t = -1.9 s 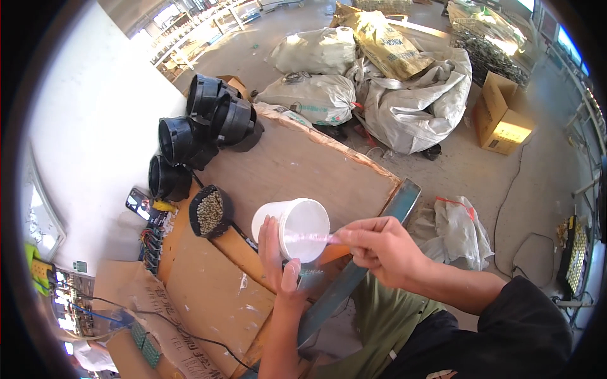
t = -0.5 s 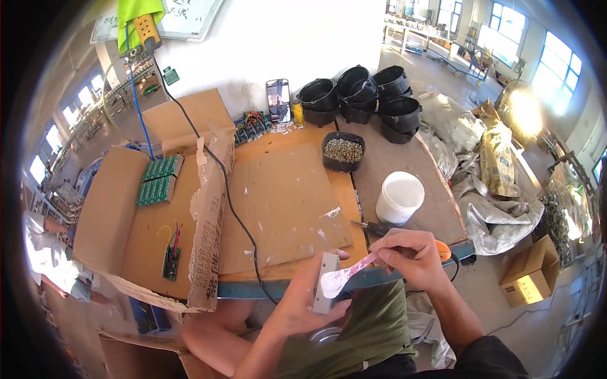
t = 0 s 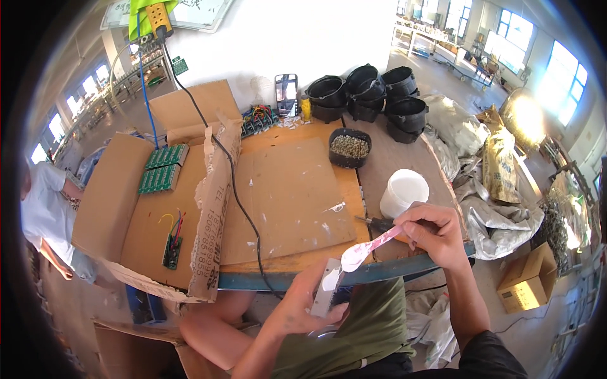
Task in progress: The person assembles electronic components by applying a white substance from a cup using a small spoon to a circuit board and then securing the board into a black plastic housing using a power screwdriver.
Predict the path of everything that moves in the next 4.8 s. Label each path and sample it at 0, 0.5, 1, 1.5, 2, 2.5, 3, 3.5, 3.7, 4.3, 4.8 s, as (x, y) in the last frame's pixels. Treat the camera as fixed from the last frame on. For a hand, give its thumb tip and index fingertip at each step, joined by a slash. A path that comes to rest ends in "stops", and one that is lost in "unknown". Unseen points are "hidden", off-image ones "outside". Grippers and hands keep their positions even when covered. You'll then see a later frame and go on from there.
pink plastic spoon: (372, 245) (347, 274) (348, 271) (353, 273) (355, 270) (364, 269) (368, 271) (396, 235) (446, 192) (444, 188) (426, 225)
green circuit board with metal heat sink: (326, 288) (321, 295) (321, 304) (322, 310) (322, 312) (327, 311) (338, 306) (322, 287) (342, 214) (387, 217) (387, 238)
left hand: (345, 306)/(343, 265) (338, 309)/(331, 271) (338, 313)/(329, 276) (338, 323)/(339, 285) (339, 328)/(343, 288) (342, 331)/(351, 287) (352, 328)/(365, 285) (350, 309)/(343, 262) (381, 235)/(357, 200) (410, 217)/(400, 187) (388, 219)/(398, 206)
right hand: (405, 230)/(396, 227) (383, 260)/(376, 257) (381, 259)/(376, 257) (380, 254)/(373, 254) (385, 254)/(378, 254) (386, 253)/(379, 251) (396, 255)/(390, 254) (431, 231)/(418, 238) (473, 202)/(465, 206) (457, 199)/(457, 195) (443, 232)/(444, 230)

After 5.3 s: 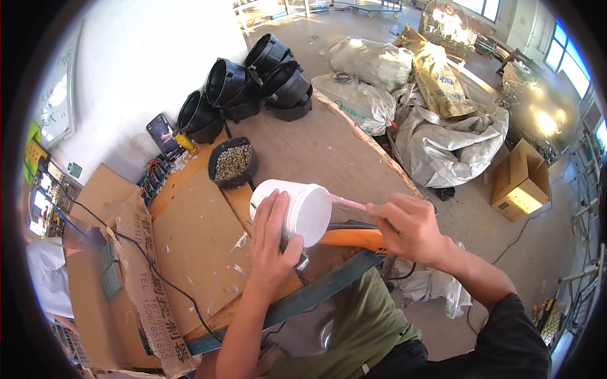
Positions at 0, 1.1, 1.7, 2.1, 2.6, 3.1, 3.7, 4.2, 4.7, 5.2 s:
white plastic cup: (296, 212) (296, 212) (301, 217) (296, 220) (281, 219) (277, 191) stops
pink plastic spoon: (347, 203) (335, 240) (321, 233) (292, 266) (288, 243) (311, 217) (302, 292) (306, 283) (312, 282) (315, 299)
green circuit board with metal heat sink: (301, 261) (300, 262) (296, 271) (288, 276) (264, 272) (243, 234) (260, 309) (262, 313) (262, 311) (247, 307)
left hand: (293, 234)/(293, 221) (294, 233)/(289, 232) (293, 245)/(282, 246) (278, 251)/(262, 212) (273, 244)/(241, 211) (273, 224)/(230, 208) (290, 320)/(255, 283) (287, 324)/(256, 286) (288, 323)/(256, 283) (282, 304)/(232, 284)
right hand: (377, 219)/(378, 218) (364, 250)/(367, 248) (360, 250)/(363, 247) (340, 272)/(341, 271) (354, 255)/(350, 252) (354, 240)/(344, 234) (314, 292)/(305, 291) (317, 282)/(307, 283) (318, 278)/(310, 284) (325, 296)/(315, 296)

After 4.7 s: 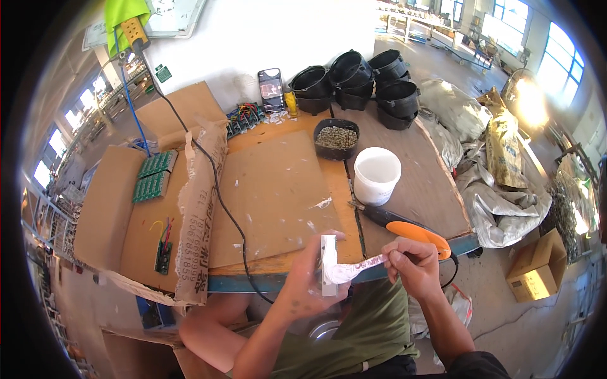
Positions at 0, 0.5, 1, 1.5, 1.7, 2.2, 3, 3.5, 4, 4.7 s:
pink plastic spoon: (360, 266) (356, 282) (355, 277) (353, 278) (408, 217) (383, 179) (383, 179) (417, 229) (434, 207) (364, 146)
green circuit board with metal heat sink: (329, 265) (315, 258) (308, 263) (299, 266) (290, 248) (281, 252) (286, 252) (287, 257) (286, 258) (278, 253)
left hand: (346, 285)/(339, 237) (347, 266)/(313, 231) (338, 254)/(293, 233) (325, 251)/(281, 234) (321, 251)/(288, 227) (304, 254)/(291, 227) (314, 256)/(290, 227) (318, 259)/(291, 230) (316, 260)/(289, 232) (307, 255)/(283, 230)
right hand: (393, 252)/(383, 255) (390, 270)/(381, 268) (396, 270)/(379, 269) (390, 274)/(375, 278) (437, 226)/(424, 232) (517, 241)/(511, 236) (417, 216)/(424, 213) (401, 219)/(407, 214) (432, 190)/(433, 186) (488, 219)/(483, 219)

